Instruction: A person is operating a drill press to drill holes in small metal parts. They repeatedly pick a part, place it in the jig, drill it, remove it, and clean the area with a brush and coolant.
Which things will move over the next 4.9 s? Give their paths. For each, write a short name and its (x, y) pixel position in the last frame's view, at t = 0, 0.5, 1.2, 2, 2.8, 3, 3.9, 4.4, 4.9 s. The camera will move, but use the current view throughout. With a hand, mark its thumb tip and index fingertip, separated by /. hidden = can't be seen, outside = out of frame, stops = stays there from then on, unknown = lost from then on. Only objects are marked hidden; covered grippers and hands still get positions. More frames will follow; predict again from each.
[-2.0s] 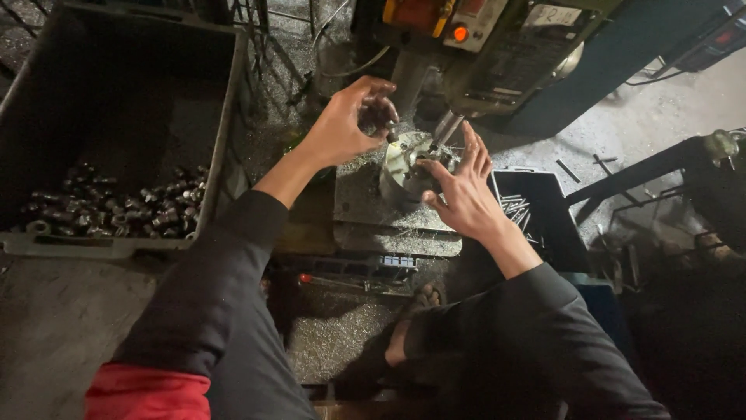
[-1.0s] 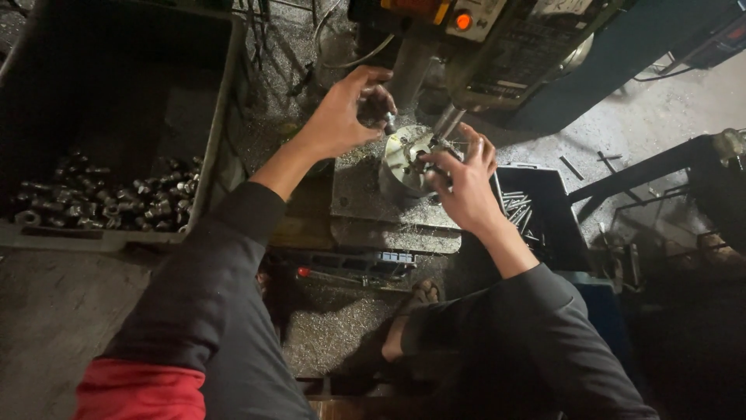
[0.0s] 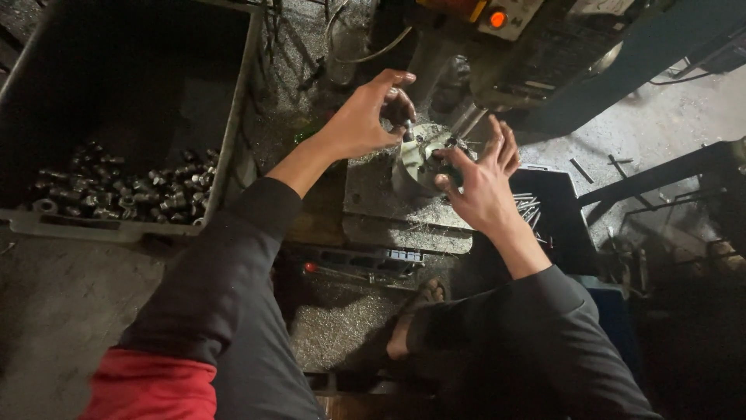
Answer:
blue toothbrush: hidden hidden (321, 157) (321, 157) (307, 137) (305, 139) (325, 142) (408, 179) (403, 180)
small metal fitting: (408, 129) (421, 134) (466, 140) (470, 154) (436, 160) stops
thin metal locking pin: hidden hidden hidden (485, 169) (451, 145) (461, 144) (466, 148) stops
left hand: (407, 133)/(415, 81) (418, 146)/(427, 89) (429, 153)/(463, 120) (437, 151)/(454, 125) (314, 167)/(290, 137) (306, 175)/(296, 140) (316, 198)/(314, 151) (395, 213)/(400, 180) (384, 222)/(395, 169)
right hand: (437, 178)/(437, 155) (431, 176)/(441, 166) (490, 172)/(493, 157) (475, 182)/(487, 166) (429, 161)/(464, 150) (453, 148)/(477, 141) unknown

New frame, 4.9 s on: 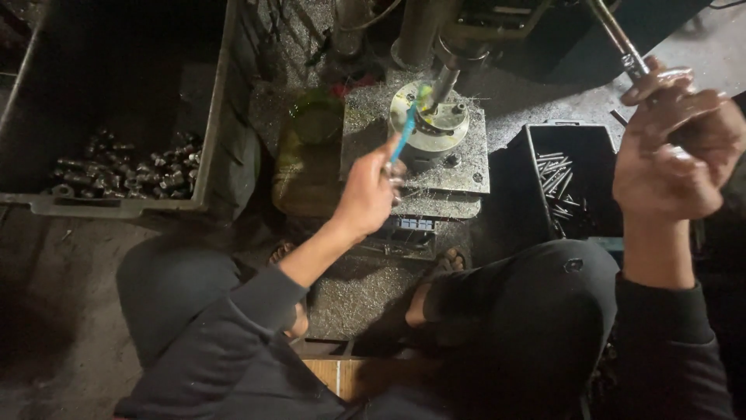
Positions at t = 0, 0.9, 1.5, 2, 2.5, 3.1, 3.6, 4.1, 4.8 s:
blue toothbrush: (406, 132) (309, 131) stops
steel drill press feed lever: (613, 35) (561, 56) (561, 56) (561, 56) (561, 56) (561, 56) (561, 56) (561, 56) hidden
small metal fitting: hidden hidden hidden hidden hidden (193, 18) (189, 27) (304, 63) hidden
left hand: (390, 178)/(398, 122) (265, 115)/(246, 99) (164, 136)/(164, 132) (179, 120)/(182, 118) (181, 54)/(160, 33) (202, 14)/(205, 9) (170, 5)/(174, 15) (305, 72)/(318, 49) (308, 89)/(340, 58)
right hand: (672, 159)/(689, 110) (453, 228)/(451, 216) (456, 229)/(447, 217) (455, 237)/(449, 221) (461, 239)/(454, 226) (460, 245)/(454, 231) (464, 231)/(462, 210) (493, 176)/(504, 140) (471, 168)/(466, 128)

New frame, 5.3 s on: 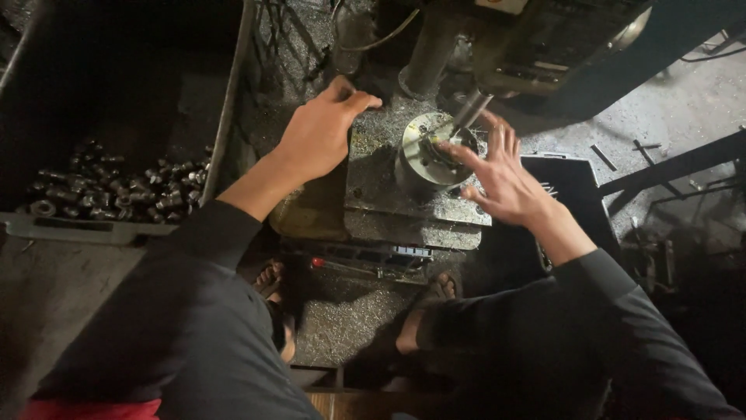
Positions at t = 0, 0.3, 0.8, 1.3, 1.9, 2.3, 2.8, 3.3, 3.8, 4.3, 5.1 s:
small metal fitting: (446, 130) (446, 130) (446, 130) (453, 148) (464, 184) (694, 289) hidden hidden hidden hidden hidden
small metal fitting: hidden hidden hidden hidden (454, 139) (384, 97) (379, 108) (394, 108) (408, 108) (423, 108) (458, 139)
thin metal locking pin: (480, 117) (480, 117) (480, 117) (480, 117) (480, 117) (480, 117) (480, 117) (480, 117) (480, 117) (480, 117) (494, 142)
left hand: (339, 123)/(377, 98) (371, 132)/(409, 104) (404, 141)/(440, 114) (439, 150)/(443, 126) (447, 174)/(459, 105) (371, 116)/(388, 85) (371, 130)/(390, 105) (376, 134)/(390, 112) (374, 139)/(390, 122) (415, 130)/(435, 95) (439, 133)/(455, 103)
right hand: (462, 186)/(446, 140) (495, 153)/(518, 145) (468, 205)/(469, 194) (451, 200)/(464, 190) (469, 174)/(433, 179) (682, 277)/(683, 275) (456, 179)/(454, 146) (439, 192)/(443, 144) (438, 159)/(446, 153) (489, 150)/(499, 140) (483, 166)/(485, 151)

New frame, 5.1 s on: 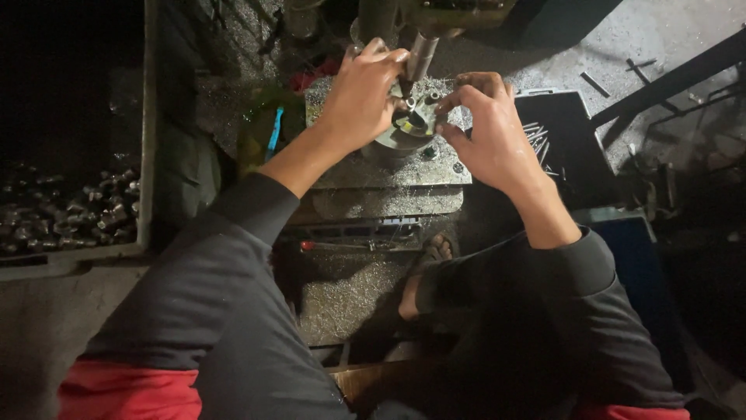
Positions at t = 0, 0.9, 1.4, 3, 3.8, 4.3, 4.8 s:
blue toothbrush: (275, 131) (275, 131) hidden (246, 113) (244, 106) (378, 129) (384, 132)
thin metal locking pin: (446, 102) (438, 100) (437, 99) (436, 82) (445, 80) stops
left hand: (393, 97)/(406, 59) (360, 108)/(398, 84) (304, 86)/(310, 65) (248, 169)/(237, 118) (250, 169)/(242, 118) (360, 170)/(370, 127) (371, 170)/(378, 127)
right hand: (443, 129)/(443, 111) (434, 124)/(443, 105) (391, 119)/(431, 97) (442, 96)/(450, 82) (548, 11)/outside unknown

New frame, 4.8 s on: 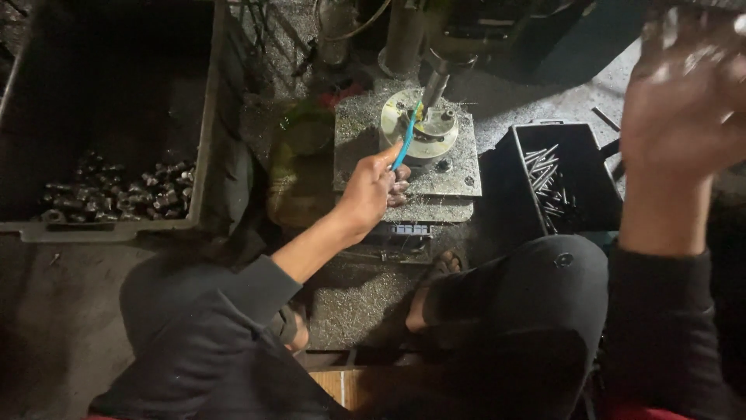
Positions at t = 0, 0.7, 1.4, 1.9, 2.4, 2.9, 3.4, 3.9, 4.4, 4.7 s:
blue toothbrush: (407, 138) (339, 107) (305, 125) (300, 139) stops
steel drill press feed lever: hidden (593, 66) (537, 71) stops
small metal fitting: hidden hidden hidden hidden (303, 59) (316, 73) (320, 89) (339, 115) (352, 122) (354, 123)
left hand: (393, 174)/(400, 137) (322, 156)/(333, 110) (299, 161)/(295, 137) (312, 141)/(281, 106) (312, 61)/(309, 53) (322, 70)/(326, 74) (334, 84)/(320, 72) (343, 114)/(332, 105) (361, 126)/(345, 118) (359, 124)/(353, 131)
right hand: outside/(743, 22) (598, 154)/(627, 136) (504, 176)/(503, 155) (483, 194)/(483, 180) (466, 177)/(476, 150) (463, 176)/(477, 144) (451, 181)/(458, 137) (423, 202)/(412, 178) (415, 179)/(420, 125) (429, 177)/(430, 160)

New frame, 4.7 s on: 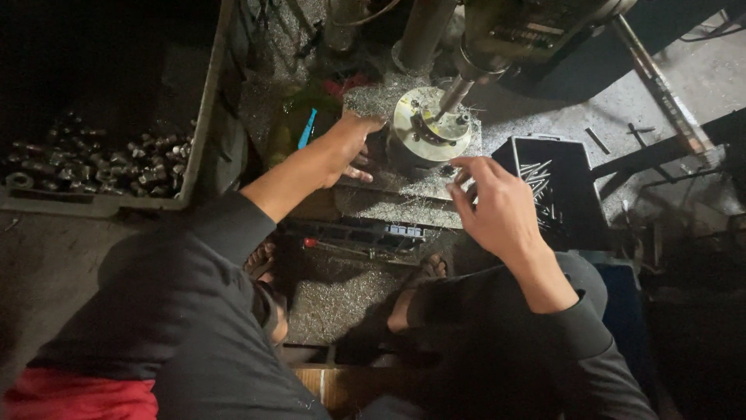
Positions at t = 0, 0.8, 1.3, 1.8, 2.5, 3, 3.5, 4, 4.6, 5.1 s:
small metal fitting: (436, 119) (436, 119) (436, 119) (436, 119) (436, 119) (436, 119) (436, 119) (439, 142) (453, 216) hidden
small metal fitting: (372, 121) (375, 123) hidden hidden (366, 102) (379, 94) (391, 95) (386, 88) (380, 80) (611, 216)
left hand: (380, 124)/(368, 129) (383, 129)/(369, 121) (370, 109)/(368, 116) (373, 100)/(367, 117) (376, 107)/(367, 83) (393, 132)/(424, 88) (409, 140)/(429, 95) (431, 147)/(438, 110) (436, 133)/(444, 95) (600, 226)/(642, 154)
right hand: (449, 189)/(451, 171) (427, 168)/(452, 126) (394, 184)/(425, 131) (400, 203)/(438, 156) (375, 216)/(377, 172) (420, 239)/(433, 202) (444, 214)/(457, 187) (442, 203)/(471, 177) (452, 212)/(457, 190) (401, 217)/(407, 219)

